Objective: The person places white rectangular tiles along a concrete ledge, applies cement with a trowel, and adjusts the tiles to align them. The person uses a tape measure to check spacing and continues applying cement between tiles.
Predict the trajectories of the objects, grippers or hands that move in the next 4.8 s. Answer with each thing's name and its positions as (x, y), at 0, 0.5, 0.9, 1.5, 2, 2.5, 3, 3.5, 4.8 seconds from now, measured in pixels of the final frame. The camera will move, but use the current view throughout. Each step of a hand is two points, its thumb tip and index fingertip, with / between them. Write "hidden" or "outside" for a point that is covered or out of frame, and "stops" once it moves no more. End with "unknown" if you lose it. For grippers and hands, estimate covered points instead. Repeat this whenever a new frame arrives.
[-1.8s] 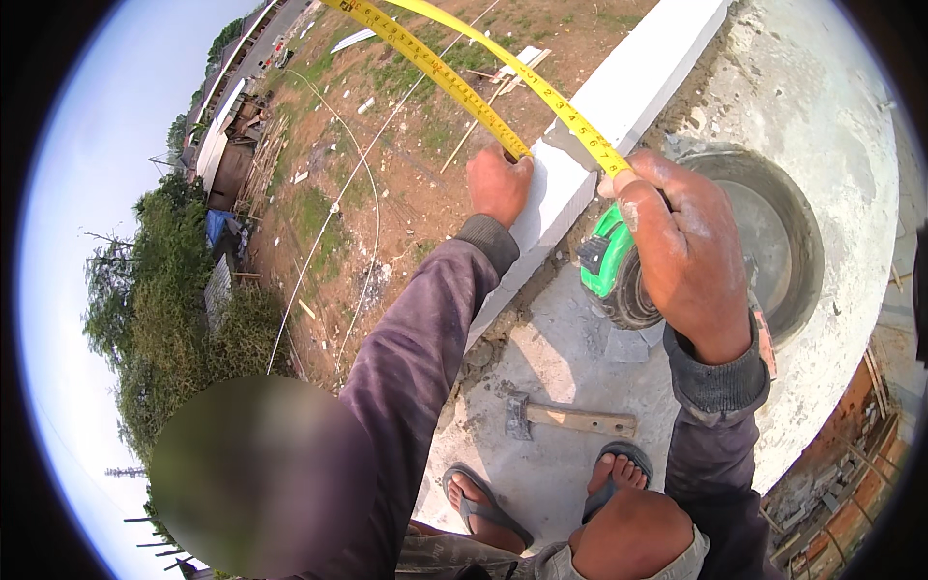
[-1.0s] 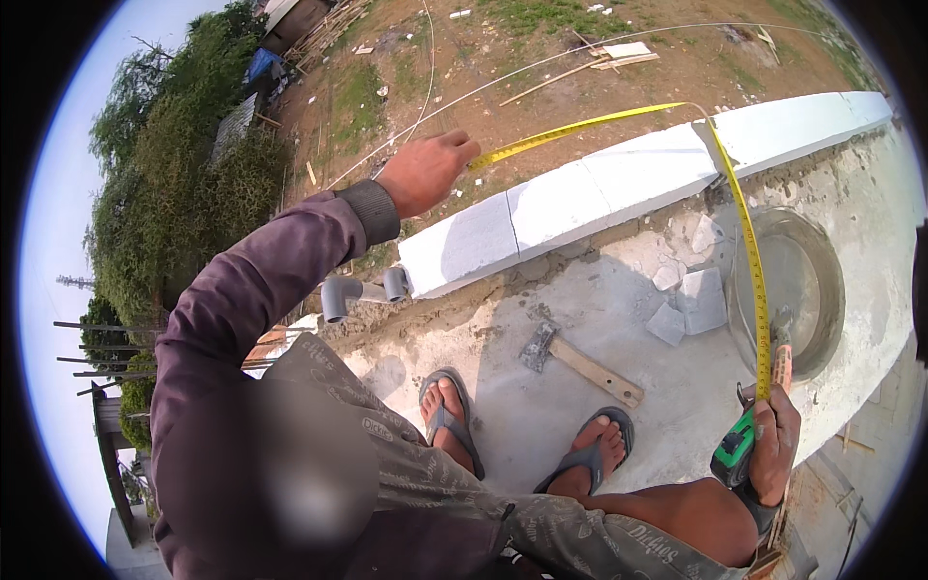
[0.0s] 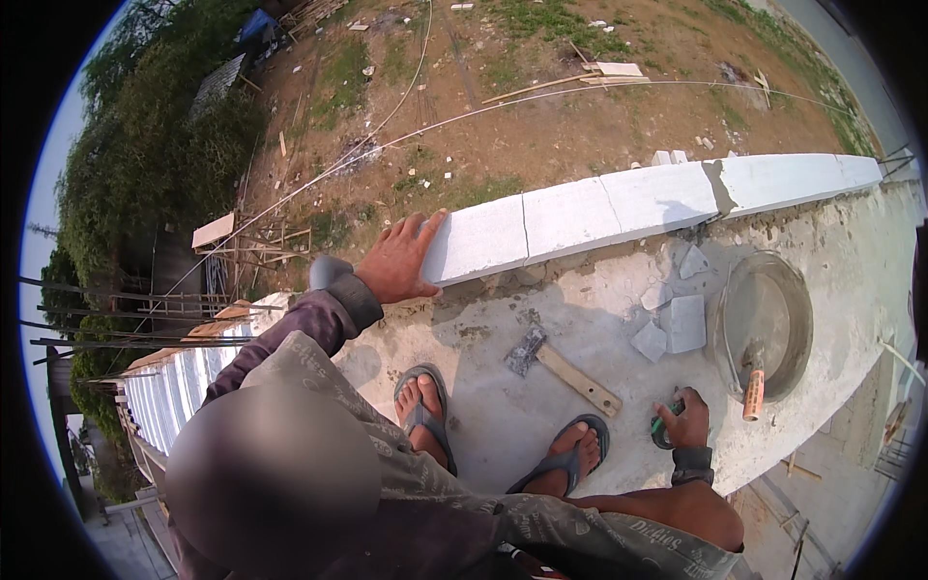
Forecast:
left hand: (435, 294)/(441, 211) (468, 284)/(478, 204) (476, 284)/(489, 208) (553, 274)/(569, 204) (555, 256)/(570, 201) (557, 257)/(574, 202) (459, 290)/(469, 205) (473, 281)/(485, 206) (489, 347)/(489, 335)
right hand: (658, 409)/(678, 399) (651, 378)/(668, 353) (566, 262)/(576, 198) (639, 176)/(672, 162) (638, 173)/(671, 164) (639, 175)/(672, 164) (554, 263)/(549, 195) (556, 260)/(535, 202) (571, 293)/(560, 268)

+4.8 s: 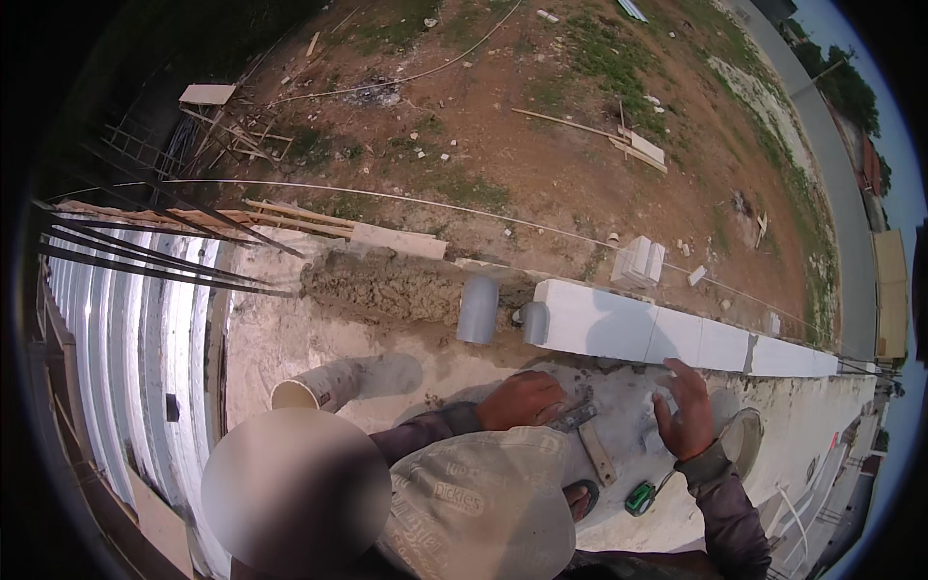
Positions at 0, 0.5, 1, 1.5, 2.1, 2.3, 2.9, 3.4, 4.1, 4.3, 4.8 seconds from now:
round mortar bucket: (740, 441) (740, 441) (740, 441) (740, 441) (708, 442) (711, 446) (707, 488) (733, 496) (749, 497) stops
trowel with orange handle: (712, 481) (712, 481) (712, 481) (712, 481) (712, 481) (712, 481) (712, 481) (712, 481) (721, 515) (722, 514) (739, 516)
left hand: (555, 411)/(561, 401) (569, 392)/(578, 387) (545, 322)/(553, 314) (584, 335)/(595, 320) (711, 440)/(698, 416) (707, 458)/(696, 436) (588, 301)/(600, 253) (532, 336)/(590, 277) (559, 326)/(597, 270) (552, 288)/(572, 242) (551, 280)/(565, 265)
right hand: (658, 401)/(662, 381) (613, 465)/(620, 454) (660, 438)/(667, 424) (651, 434)/(656, 425) (720, 483)/(714, 477) (728, 482)/(721, 477) (725, 519)/(725, 513) (729, 518)/(725, 526) (706, 522)/(714, 524) (705, 523)/(712, 524) (724, 530)/(730, 529)

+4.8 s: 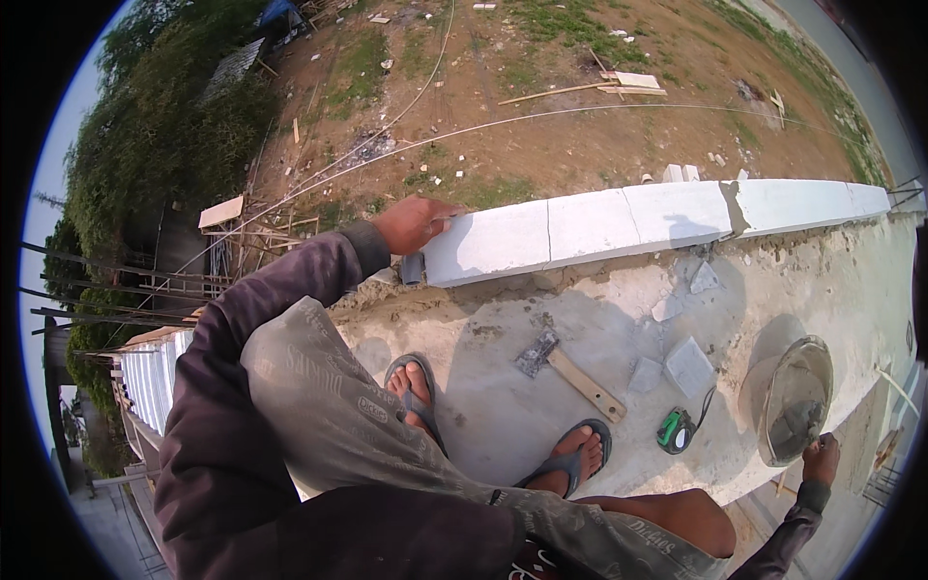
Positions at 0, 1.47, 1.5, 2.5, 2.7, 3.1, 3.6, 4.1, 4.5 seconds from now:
trowel with orange handle: (809, 426) (815, 423) (815, 427) (819, 434) (812, 381) (566, 220) (508, 226) (501, 255) (593, 235)
left hand: (444, 229)/(459, 211) (535, 268)/(546, 214) (533, 267)/(545, 214) (387, 225)/(404, 178) (362, 248)/(371, 208) (290, 336)/(290, 264) (283, 345)/(288, 278) (293, 357)/(301, 284) (296, 356)/(306, 282)
right hand: (814, 448)/(822, 444) (797, 462)/(808, 451) (797, 462)/(809, 452) (811, 458)/(800, 465) (819, 412)/(810, 421) (618, 251)/(629, 243) (539, 255)/(553, 236) (531, 277)/(544, 260) (631, 268)/(642, 257)

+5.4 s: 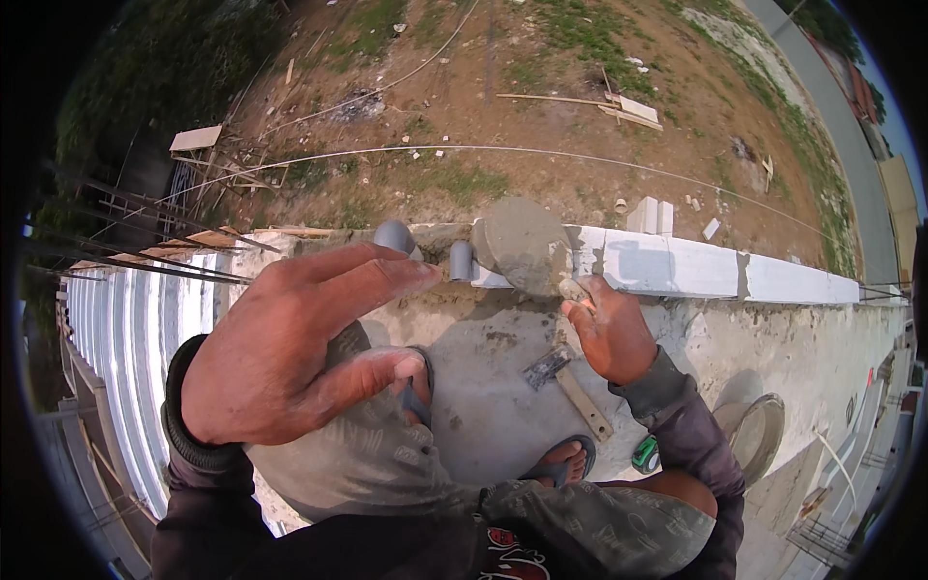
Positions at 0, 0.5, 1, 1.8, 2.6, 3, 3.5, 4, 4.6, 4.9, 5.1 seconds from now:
trowel with orange handle: (547, 264) (591, 278) (570, 262) (734, 461) (772, 308) (771, 291) (767, 288) (700, 283) (775, 297) (778, 424) (769, 441)
left hand: (420, 386)/(412, 281) (422, 378)/(412, 276) (434, 372)/(428, 268) (477, 291)/(486, 234) (509, 321)/(499, 255) (481, 318)/(482, 247) (476, 300)/(493, 272) (506, 322)/(509, 257) (495, 313)/(502, 251) (486, 295)/(488, 246) (504, 310)/(508, 252)
right hand: (569, 308)/(580, 289) (610, 317)/(616, 297) (590, 295)/(597, 286) (731, 469)/(732, 475) (776, 343)/(774, 347) (773, 315)/(775, 313) (762, 317)/(764, 317) (702, 306)/(704, 316) (779, 315)/(781, 321) (781, 439)/(783, 441) (763, 466)/(767, 471)

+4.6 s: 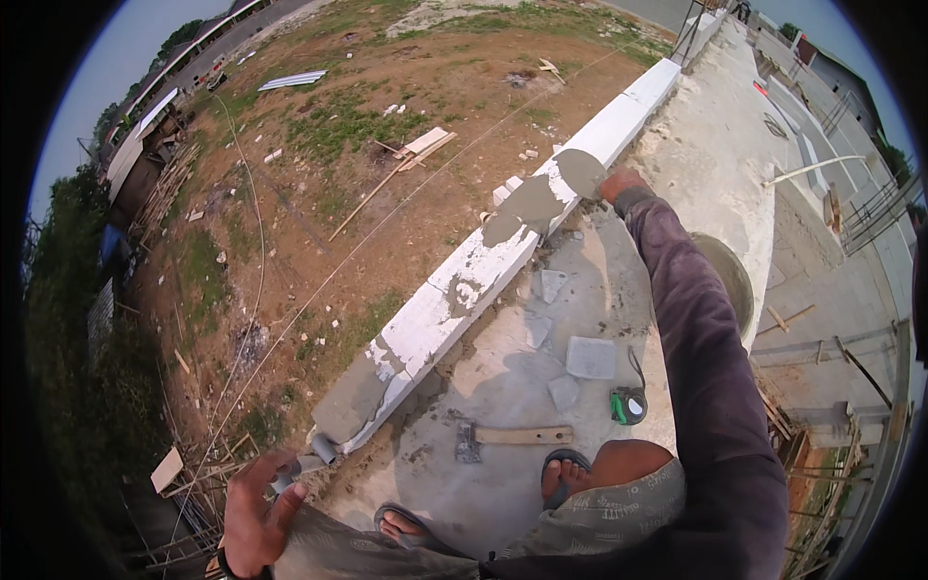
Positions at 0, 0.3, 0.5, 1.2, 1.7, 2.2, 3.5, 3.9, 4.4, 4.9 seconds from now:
trowel with orange handle: (590, 177) (715, 245) (723, 268) (715, 265) (427, 315) (462, 292) (725, 311) (661, 253) (467, 283) (433, 335)
left hand: (305, 494)/(285, 457) (294, 488)/(283, 457) (310, 487)/(291, 452) (313, 494)/(294, 455) (300, 521)/(280, 479) (297, 524)/(274, 479) (298, 487)/(280, 450) (314, 494)/(292, 455) (305, 515)/(283, 470) (309, 510)/(290, 466)
right hand: (609, 185)/(618, 183) (731, 252)/(737, 247) (741, 289)/(751, 285) (742, 280)/(743, 293) (461, 331)/(471, 316) (483, 308)/(504, 301) (735, 314)/(743, 320) (697, 277)/(702, 285) (495, 298)/(510, 287) (467, 348)/(481, 341)

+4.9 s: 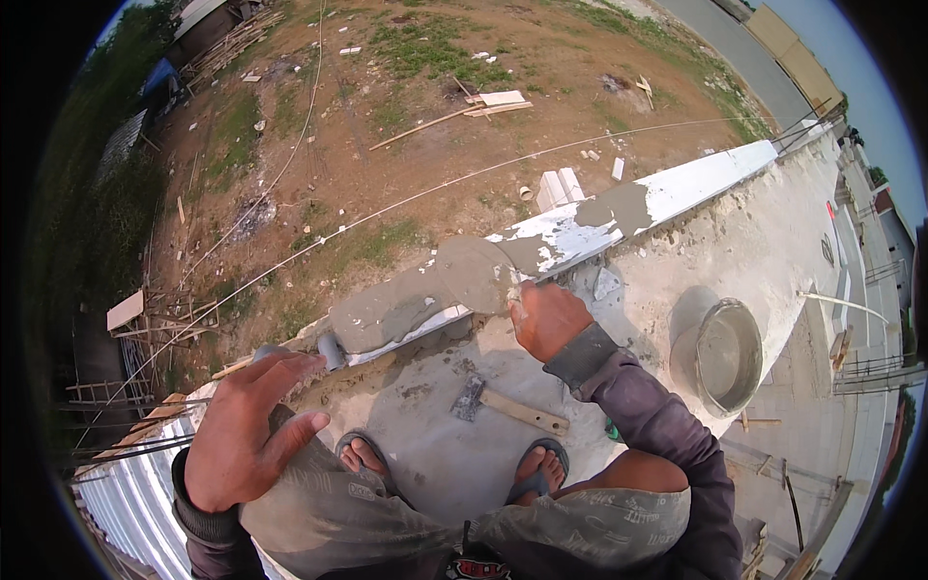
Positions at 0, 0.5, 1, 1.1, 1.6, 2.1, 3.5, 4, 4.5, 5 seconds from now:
trowel with orange handle: (493, 281) (695, 197) (719, 285) (751, 338) (735, 379) (676, 250) (512, 272) (528, 281) (534, 261) (629, 175)
left hand: (326, 428)/(314, 366) (337, 410)/(331, 355) (328, 402)/(321, 351) (324, 400)/(317, 349) (312, 395)/(310, 345) (328, 413)/(319, 359) (327, 414)/(320, 362) (320, 428)/(309, 366) (303, 432)/(294, 376) (278, 449)/(261, 390)
right hand: (523, 308)/(535, 306) (679, 262)/(698, 259) (714, 334)/(726, 336) (747, 365)/(756, 367) (744, 392)/(741, 404) (700, 277)/(703, 293) (538, 285)/(555, 296) (544, 300)/(556, 307) (551, 279)/(568, 288) (652, 198)/(655, 189)

